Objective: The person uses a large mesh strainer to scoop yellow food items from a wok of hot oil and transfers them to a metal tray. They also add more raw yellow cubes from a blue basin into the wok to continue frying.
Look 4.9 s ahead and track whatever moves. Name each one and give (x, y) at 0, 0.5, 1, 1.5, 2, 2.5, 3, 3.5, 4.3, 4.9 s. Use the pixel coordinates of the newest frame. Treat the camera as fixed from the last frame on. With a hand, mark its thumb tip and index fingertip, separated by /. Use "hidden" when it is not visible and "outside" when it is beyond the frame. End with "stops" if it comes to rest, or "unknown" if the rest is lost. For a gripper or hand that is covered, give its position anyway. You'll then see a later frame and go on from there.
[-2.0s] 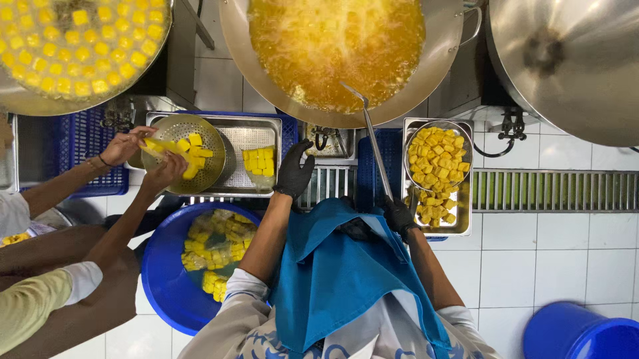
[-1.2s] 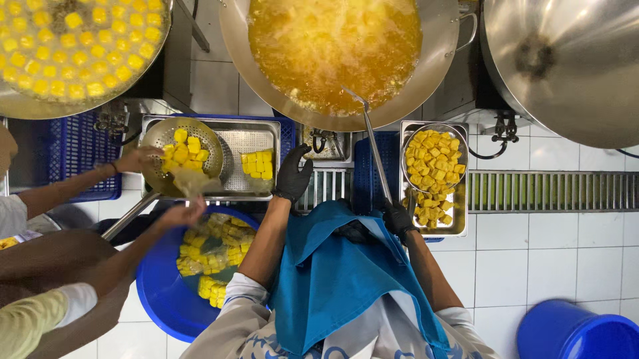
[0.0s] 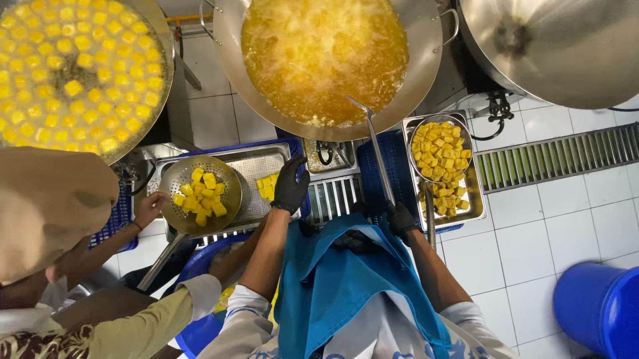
long-handled metal spatula: (380, 162) (384, 160) (383, 157) (384, 156) (381, 157) (374, 154) (376, 149) (387, 156) (493, 15) outside
left hand: (306, 173)/(304, 158) (307, 173)/(305, 158) (308, 172)/(305, 158) (305, 172)/(303, 158) (306, 170)/(303, 158) (308, 172)/(307, 159) (323, 176)/(321, 160) (318, 177)/(317, 162) (312, 111)/(308, 96) (313, 97)/(306, 82)
right hand: (387, 200)/(386, 210) (389, 199)/(386, 206) (387, 196)/(387, 204) (389, 195)/(387, 202) (387, 195)/(385, 203) (384, 199)/(382, 205) (387, 202)/(388, 205) (405, 202)/(405, 214) (518, 20)/(538, 27) outside

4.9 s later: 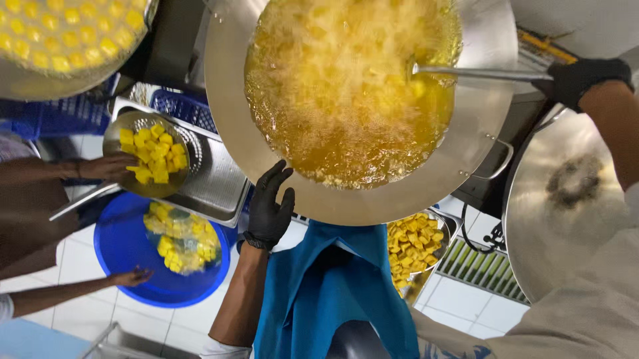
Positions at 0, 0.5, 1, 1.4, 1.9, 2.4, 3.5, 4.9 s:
long-handled metal spatula: (491, 74) (427, 44) (380, 44) (379, 92) (432, 211) (369, 175) (402, 66) (419, 159)
left hand: (291, 192)/(290, 172) (259, 202)/(255, 181) (247, 208)/(241, 186) (259, 212)/(256, 189) (265, 210)/(264, 190) (255, 211)/(255, 192) (287, 205)/(290, 188) (291, 220)/(296, 203)
right hand: (534, 84)/(551, 69) (473, 48)/(488, 36) (421, 41)/(435, 29) (418, 104)/(443, 93) (458, 251)/(470, 255) (381, 210)/(390, 213) (390, 103)/(391, 111) (425, 190)/(434, 191)

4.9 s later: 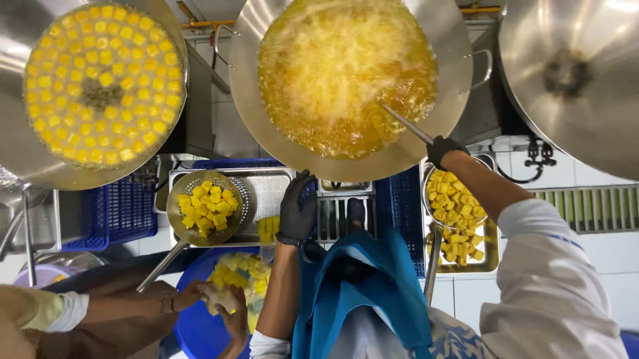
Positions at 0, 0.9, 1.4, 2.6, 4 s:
long-handled metal spatula: (409, 125) (320, 58) (427, 110) (355, 86) (460, 145)
left hand: (313, 193)/(312, 176) (314, 181)/(312, 165) (327, 167)/(327, 150) (307, 189)/(303, 173) (349, 181)/(349, 167)
right hand: (426, 148)/(435, 147) (350, 75)/(360, 76) (461, 140)/(467, 145) (366, 121)/(372, 118) (480, 166)/(491, 164)

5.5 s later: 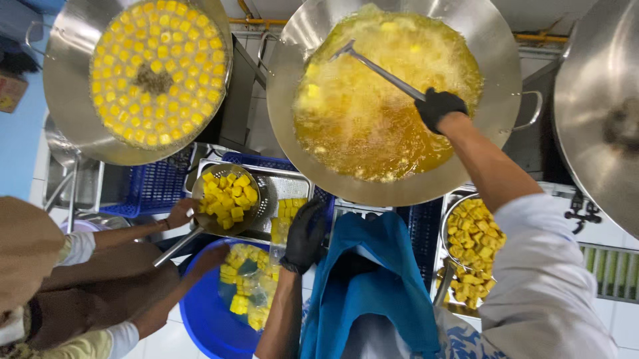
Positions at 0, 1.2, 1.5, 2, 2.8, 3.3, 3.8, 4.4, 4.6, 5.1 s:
long-handled metal spatula: (389, 77) (444, 225) (424, 215) (382, 169) (368, 82) (441, 109) (477, 209) (430, 165) (410, 144) (381, 81)
left hand: (322, 222)/(321, 206) (321, 227)/(320, 212) (318, 228)/(318, 214) (305, 232)/(305, 218) (294, 224)/(291, 209) (301, 221)/(301, 206) (338, 227)/(341, 213) (336, 224)/(337, 210) (331, 223)/(331, 209) (327, 218)/(326, 203)
right hand: (416, 103)/(430, 98) (477, 260)/(486, 270) (452, 248)/(463, 251) (397, 200)/(403, 198) (363, 122)/(370, 125) (451, 152)/(448, 161) (502, 242)/(513, 247) (447, 201)/(448, 197) (427, 172)/(435, 171) (391, 110)/(396, 115)

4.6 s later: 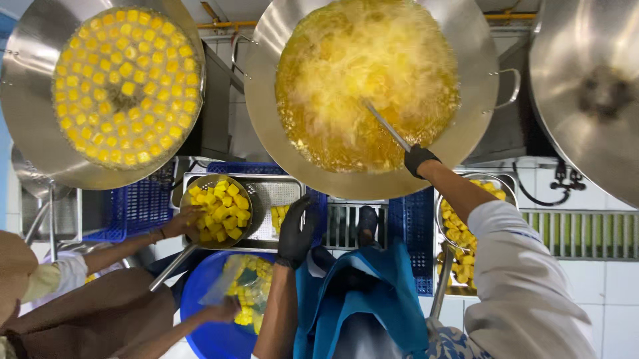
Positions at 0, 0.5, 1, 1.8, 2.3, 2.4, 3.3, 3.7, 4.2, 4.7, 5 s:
long-handled metal spatula: (387, 126) (351, 64) (415, 86) (449, 145) (405, 105) (386, 90) (376, 101) (456, 169) (445, 205) (390, 173) (368, 141)
left hand: (312, 216)/(311, 201) (307, 211)/(305, 196) (308, 211)/(306, 195) (341, 221)/(340, 206) (314, 227)/(311, 210) (310, 227)/(307, 209) (309, 213)/(305, 198) (320, 214)/(318, 199) (330, 240)/(329, 224) (325, 236)/(324, 222) (320, 236)/(319, 220)
right hand: (408, 152)/(415, 150) (364, 92)/(371, 98) (429, 125)/(428, 137) (472, 180)/(480, 181) (432, 124)/(443, 121) (418, 106)/(427, 103) (418, 108)/(430, 99) (505, 194)/(518, 198) (482, 230)/(493, 230) (410, 205)/(415, 204) (382, 182)/(386, 176)

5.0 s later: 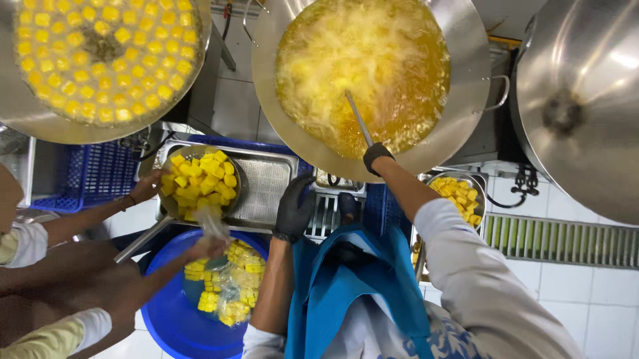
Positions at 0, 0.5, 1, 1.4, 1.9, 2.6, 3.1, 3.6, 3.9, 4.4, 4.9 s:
long-handled metal spatula: (359, 119) (358, 57) (428, 60) (461, 147) (431, 173) (364, 89) (342, 29) (441, 92) (462, 142) (429, 131) (380, 87)
left hand: (312, 196)/(312, 179) (303, 191)/(302, 176) (314, 189)/(315, 174) (336, 186)/(339, 170) (330, 192)/(331, 179) (299, 169)/(297, 157) (306, 150)/(304, 137) (326, 160)/(327, 146) (344, 165)/(343, 154) (323, 179)/(325, 167) (302, 191)/(299, 178)
right hand: (369, 160)/(373, 156) (358, 106)/(362, 102) (433, 103)/(428, 111) (481, 193)/(479, 194) (451, 198)/(458, 200) (378, 117)/(387, 115) (349, 56)/(350, 70) (462, 129)/(458, 141) (485, 166)/(494, 176) (448, 162)/(450, 163) (404, 105)/(411, 104)

